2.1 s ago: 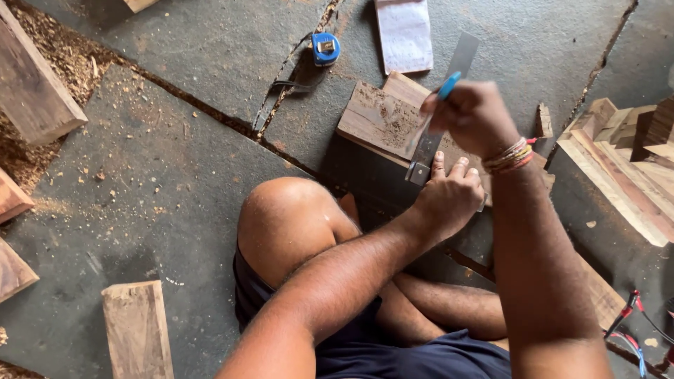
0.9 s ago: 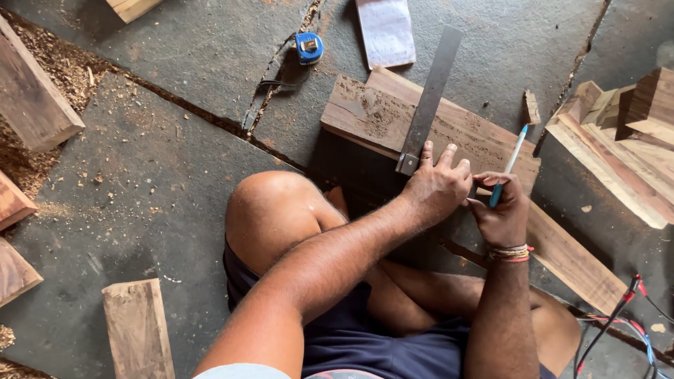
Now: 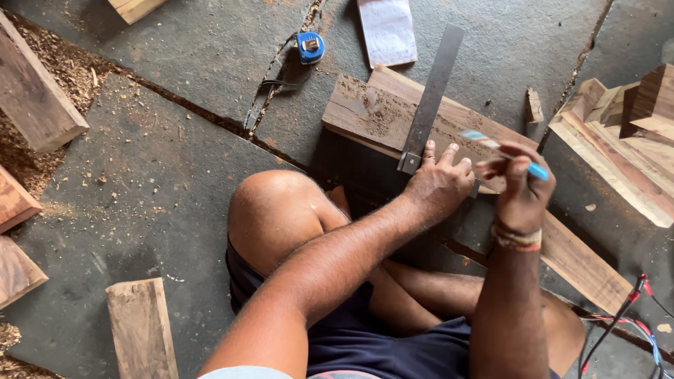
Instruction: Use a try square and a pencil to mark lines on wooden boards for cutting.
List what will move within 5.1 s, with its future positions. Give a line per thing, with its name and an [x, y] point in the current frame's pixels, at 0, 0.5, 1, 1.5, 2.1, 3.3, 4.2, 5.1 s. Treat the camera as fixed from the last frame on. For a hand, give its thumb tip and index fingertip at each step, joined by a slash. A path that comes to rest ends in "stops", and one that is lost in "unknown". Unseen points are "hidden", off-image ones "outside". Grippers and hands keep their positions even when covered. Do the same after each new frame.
metal try square: [421, 125] [420, 127] [421, 126] [405, 117] [392, 106] [392, 102] [387, 110] [344, 56]
blue and white pen: [505, 154] [442, 86] [477, 113] [482, 157] [468, 139] [416, 103] [387, 66] [443, 120]
left hand: [458, 182]/[455, 178] [460, 182]/[463, 169] [461, 187]/[463, 177] [451, 178]/[445, 164] [433, 163]/[432, 150] [433, 164]/[431, 153] [433, 159]/[434, 145] [348, 52]/[336, 40]
right hand: [518, 155]/[508, 148] [425, 81]/[431, 96] [467, 110]/[461, 105] [455, 195]/[465, 174] [442, 178]/[455, 154] [430, 89]/[410, 98] [375, 64]/[377, 83] [427, 109]/[423, 105]

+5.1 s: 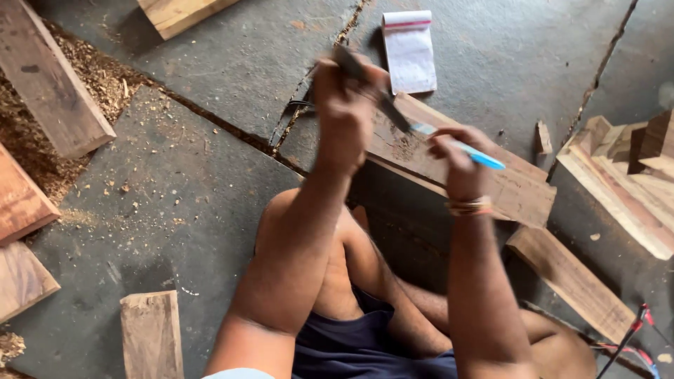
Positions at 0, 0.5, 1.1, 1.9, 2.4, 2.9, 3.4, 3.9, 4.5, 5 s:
metal try square: [369, 84] [290, 71] [299, 84] [383, 121] [501, 309] [572, 300] [565, 298] [562, 296] [561, 299] [565, 294]
blue and white pen: [458, 145] [442, 154] [442, 146] [472, 268] [538, 312] [586, 331] [582, 326] [576, 323] stops
rough dark wooden board: [451, 166] [451, 166] [451, 166] [451, 166] [451, 166] [448, 183] [482, 209] [419, 236] [418, 231] [442, 175]
left hand: [373, 81]/[362, 69] [322, 60]/[306, 63] [345, 67]/[333, 70] [448, 143]/[448, 128] [504, 272]/[520, 210] [434, 186]/[464, 175] [474, 212]/[494, 204] [412, 238]/[428, 228] [400, 243]/[441, 220] [417, 196]/[460, 149]
right hand: [442, 134]/[438, 130] [417, 148]/[414, 147] [421, 133]/[420, 133] [458, 253]/[459, 238] [530, 298]/[539, 297] [584, 332]/[583, 327] [579, 326]/[581, 319] [574, 321]/[576, 316] [571, 320]/[572, 319] [574, 301]/[575, 312]

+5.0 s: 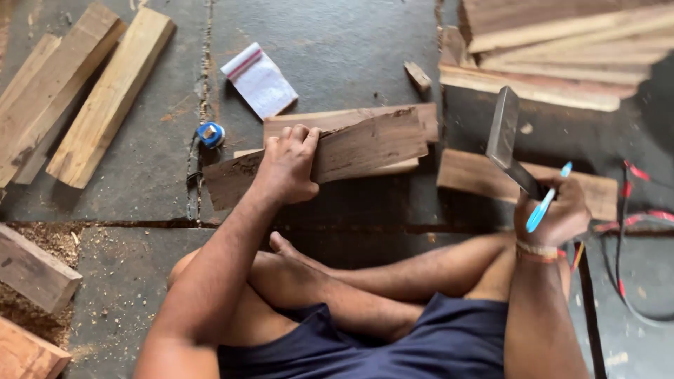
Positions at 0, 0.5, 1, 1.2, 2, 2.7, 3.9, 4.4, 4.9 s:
metal try square: [519, 174] [496, 143] [593, 169] [593, 163] [544, 166] [529, 171] [476, 173] [319, 184] [323, 148]
blue and white pen: [549, 198] [519, 192] [595, 198] [577, 198] [540, 199] [528, 202] [486, 204] [395, 165] [385, 171]
rough dark wooden board: [318, 156] [308, 145] [262, 150] [280, 159] [298, 129] [320, 127] [329, 144] [315, 155] [315, 155]
left hand: [309, 185]/[313, 127] [316, 167]/[316, 113] [268, 136]/[251, 138] [277, 140]/[275, 148] [305, 154]/[314, 106] [304, 129]/[305, 94] [309, 168]/[303, 106] [320, 202]/[330, 176] [307, 183]/[312, 174]
right hand: [532, 175]/[540, 185] [487, 164]/[488, 165] [583, 160]/[583, 162] [561, 163]/[554, 168] [520, 176]/[521, 178] [508, 183]/[510, 184] [468, 189]/[463, 190] [372, 166]/[367, 165] [371, 175]/[376, 155]

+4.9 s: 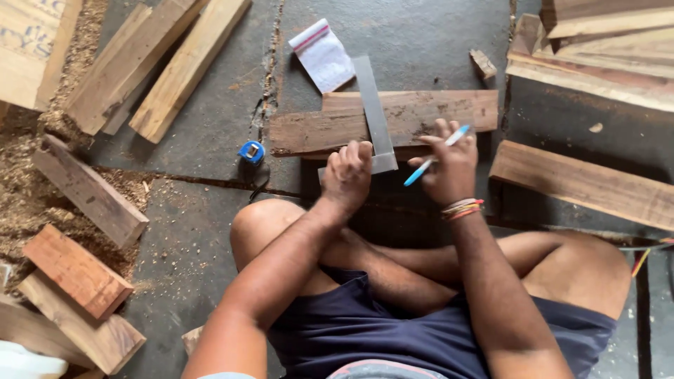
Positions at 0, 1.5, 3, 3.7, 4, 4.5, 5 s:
metal try square: [377, 128] [388, 112] [390, 114] [390, 114] [400, 121] [358, 128] [213, 164]
blue and white pen: [436, 156] [425, 162] [431, 135] [439, 122] [434, 162] [515, 186] [477, 196]
left hand: [357, 161]/[363, 153] [376, 158]/[390, 127] [374, 161]/[390, 132] [377, 154]/[390, 129] [385, 158]/[400, 131] [348, 140]/[344, 123] [215, 164]/[223, 157]
right hand: [421, 159]/[429, 139] [393, 167]/[415, 149] [412, 126]/[411, 129] [426, 116]/[427, 104] [419, 154]/[420, 156] [497, 185]/[489, 179] [455, 183]/[456, 174]

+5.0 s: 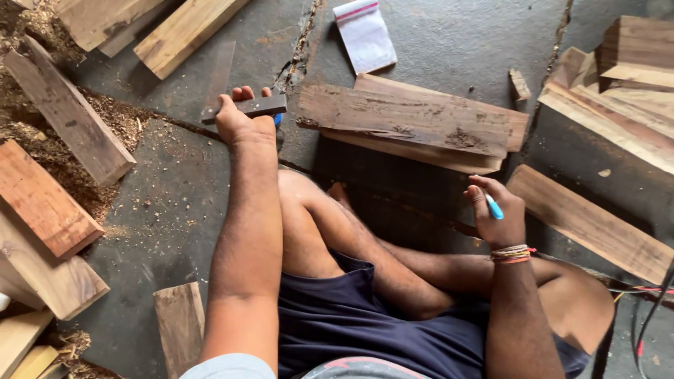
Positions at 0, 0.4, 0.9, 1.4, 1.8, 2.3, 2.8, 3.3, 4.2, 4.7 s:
metal try square: [219, 95] [234, 77] [244, 71] [281, 72] [313, 99] [351, 112] [360, 93] stops
blue and white pen: [491, 202] [474, 191] [516, 318] [487, 300] [469, 287] [449, 274] [398, 125] [413, 129] [416, 123] [416, 122]
left hand: [220, 95]/[233, 90] [228, 94]/[245, 85] [240, 88]/[256, 78] [270, 93]/[292, 86] [303, 122]/[324, 111] [351, 142]/[364, 139] [372, 123]/[383, 131] [370, 117]/[376, 126] stops
right hand: [474, 185]/[475, 176] [460, 181]/[459, 170] [538, 252]/[559, 267] [564, 297]/[583, 308] [500, 298]/[522, 308] [433, 214]/[446, 215] [407, 150]/[409, 118] [408, 144]/[411, 116] stops

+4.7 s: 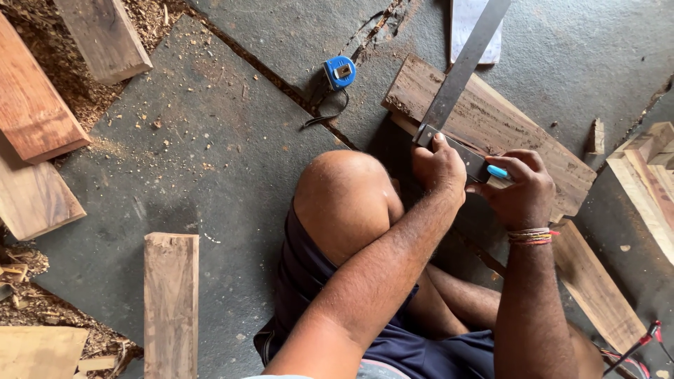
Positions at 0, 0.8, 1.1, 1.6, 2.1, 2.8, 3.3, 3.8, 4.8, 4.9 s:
metal try square: [443, 103] [440, 114] [442, 105] [444, 110] [440, 113] [561, 257] [508, 293] [508, 300] [563, 258] [550, 255]
blue and white pen: [487, 166] [471, 78] [485, 36] [492, 37] [479, 46] [618, 277] [540, 299] [543, 310] [574, 314] [557, 306]
rough dark wooden board: [488, 135] [488, 135] [488, 135] [488, 135] [488, 135] [488, 135] [467, 157] [469, 164] [442, 202] [446, 204]
left hand: [437, 134]/[432, 143] [435, 136]/[432, 138] [435, 137]/[436, 148] [436, 141]/[437, 147] [429, 145]/[430, 149] [530, 235]/[519, 229] [452, 191]/[497, 141] [452, 187]/[503, 148] [448, 215]/[468, 190] [469, 226]/[492, 191]
right hand: [468, 187]/[490, 157] [431, 86]/[441, 94] [445, 47]/[463, 51] [450, 52]/[466, 52] [438, 65]/[456, 68] [565, 264]/[613, 254] [537, 298]/[537, 295] [538, 310]/[542, 306] [550, 293]/[573, 301] [524, 283]/[555, 290]

